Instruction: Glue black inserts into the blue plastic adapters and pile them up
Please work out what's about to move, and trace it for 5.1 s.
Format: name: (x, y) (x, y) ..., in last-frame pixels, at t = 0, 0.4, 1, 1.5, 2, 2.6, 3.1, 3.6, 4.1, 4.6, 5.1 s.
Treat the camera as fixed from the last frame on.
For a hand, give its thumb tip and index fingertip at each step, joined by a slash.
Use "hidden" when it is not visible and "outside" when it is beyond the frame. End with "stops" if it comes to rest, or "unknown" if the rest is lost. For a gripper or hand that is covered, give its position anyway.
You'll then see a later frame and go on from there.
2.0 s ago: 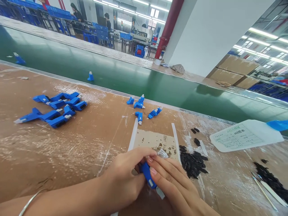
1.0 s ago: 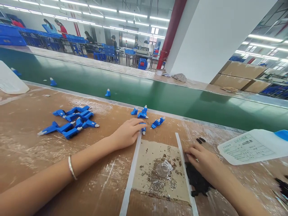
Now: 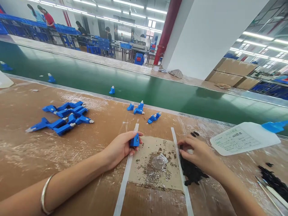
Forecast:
blue plastic adapter: (135, 142) (140, 143) (151, 162) (156, 172) (150, 169) (56, 97) stops
blue plastic adapter: (112, 91) (112, 91) (112, 91) (112, 91) (112, 91) (112, 91) hidden hidden hidden (119, 136) (119, 139)
blue plastic adapter: (51, 79) (51, 79) (51, 79) (51, 79) (51, 79) (51, 79) (51, 79) (79, 74) (127, 131) (129, 141) (129, 143)
small black insert: hidden (164, 162) (167, 164) (160, 170) hidden hidden hidden hidden hidden hidden hidden
left hand: (138, 131)/(144, 135) (146, 143)/(147, 139) (155, 164)/(154, 148) (158, 176)/(158, 153) (154, 165)/(159, 158) (126, 97)/(126, 92) (116, 88)/(112, 85) (84, 84)/(81, 85) (130, 133)/(128, 132) (117, 141)/(130, 135) (130, 145)/(137, 141)
right hand: (182, 149)/(178, 149) (169, 166)/(159, 158) (169, 168)/(167, 156) (164, 176)/(159, 166) (150, 200)/(151, 165) (194, 134)/(190, 134) unknown

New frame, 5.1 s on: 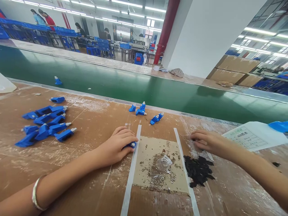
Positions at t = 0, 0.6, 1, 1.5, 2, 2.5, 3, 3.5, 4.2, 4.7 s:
blue plastic adapter: (122, 141) (122, 143) (122, 143) (122, 143) (122, 143) (122, 143) (122, 143) (122, 144) (126, 148) (126, 149)
blue plastic adapter: (132, 145) (148, 171) (149, 171) (148, 175) (144, 171) (147, 163) (101, 113) (84, 118) stops
blue plastic adapter: (58, 81) (58, 81) (58, 81) (58, 81) (58, 81) (58, 81) (58, 81) (58, 81) (58, 81) (101, 89)
small black insert: hidden (165, 163) (167, 169) (159, 177) (152, 170) (146, 164) hidden hidden hidden hidden
left hand: (133, 146)/(140, 143) (155, 171)/(156, 166) (155, 177)/(157, 161) (155, 181)/(159, 167) (153, 176)/(156, 170) (150, 155)/(151, 157) (102, 117)/(105, 114) (124, 147)/(128, 140) (132, 148)/(135, 145) (112, 93)/(108, 89)

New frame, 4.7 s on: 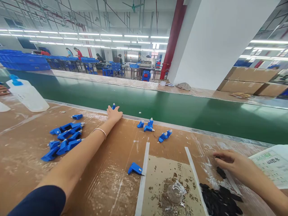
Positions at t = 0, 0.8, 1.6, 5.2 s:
blue plastic adapter: (114, 107) (149, 176) (153, 197) (103, 137)
left hand: (123, 110)/(120, 106) (148, 172)/(157, 173) (162, 203)/(163, 178) (137, 176)/(144, 173)
right hand: (216, 157)/(212, 156) (192, 189)/(185, 186) (199, 194)/(172, 185) (215, 175)/(215, 174)

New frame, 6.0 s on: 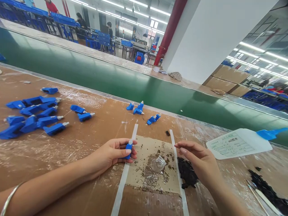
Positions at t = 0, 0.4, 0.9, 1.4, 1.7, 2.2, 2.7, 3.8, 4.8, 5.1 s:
blue plastic adapter: (129, 150) (131, 147) (126, 147) (129, 152) (131, 153) (137, 172) (138, 181) (131, 151) (80, 123) (80, 123)
blue plastic adapter: (130, 107) (130, 107) (130, 107) (130, 107) (130, 107) (130, 107) (130, 107) (130, 107) (130, 106) (129, 123)
small black insert: (168, 133) (168, 133) (168, 126) (159, 161) (156, 162) (150, 168) (140, 181) hidden hidden hidden
left hand: (135, 151)/(138, 144) (134, 149)/(137, 140) (132, 148)/(136, 139) (134, 152)/(135, 146) (135, 153)/(136, 147) (146, 175)/(148, 157) (147, 185)/(149, 162) (134, 147)/(133, 144) (135, 107)/(133, 107) (136, 125)/(134, 124)
right hand: (179, 148)/(176, 146) (172, 128)/(172, 127) (167, 126)/(167, 125) (168, 166)/(156, 155) (166, 167)/(153, 156) (163, 171)/(161, 157) (155, 184)/(153, 179) (168, 164)/(160, 151) (177, 147)/(170, 147) (178, 152)/(168, 154)

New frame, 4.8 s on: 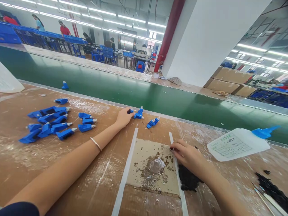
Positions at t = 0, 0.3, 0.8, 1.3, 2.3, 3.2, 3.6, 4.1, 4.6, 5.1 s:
blue plastic adapter: (130, 112) (128, 127) (133, 139) (135, 141) (139, 152) (147, 169) (145, 167) (140, 161) (119, 125) (77, 129)
small black insert: hidden hidden hidden hidden (158, 166) (155, 167) (151, 167) hidden hidden hidden
left hand: (135, 112)/(133, 113) (135, 129)/(134, 128) (139, 142)/(139, 140) (140, 147)/(141, 143) (146, 156)/(142, 149) (152, 174)/(152, 155) (151, 170)/(150, 154) (147, 163)/(146, 153) (122, 126)/(122, 126) (100, 112)/(99, 104)
right hand: (175, 149)/(169, 149) (177, 154)/(167, 156) (168, 149)/(166, 154) (171, 154)/(168, 156) (164, 166)/(153, 160) (159, 168)/(160, 166) (155, 171)/(147, 170) (144, 187)/(140, 161) (194, 140)/(196, 143) (193, 143)/(189, 146)

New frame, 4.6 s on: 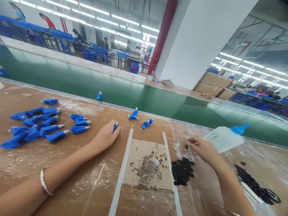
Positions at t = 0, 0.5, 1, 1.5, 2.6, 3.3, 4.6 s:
blue plastic adapter: (116, 127) (70, 131) stops
blue plastic adapter: (99, 96) (99, 96) (107, 96) (122, 116) (137, 151) (142, 163) (83, 119)
small black insert: hidden hidden hidden hidden (156, 160) (152, 165) hidden
left hand: (119, 127)/(119, 128) (95, 114)/(94, 106) (114, 103)/(111, 99) (125, 117)/(126, 116) (144, 157)/(142, 143) (149, 169)/(147, 156) (133, 120)/(137, 118)
right hand: (187, 140)/(188, 142) (186, 142)/(182, 145) unknown

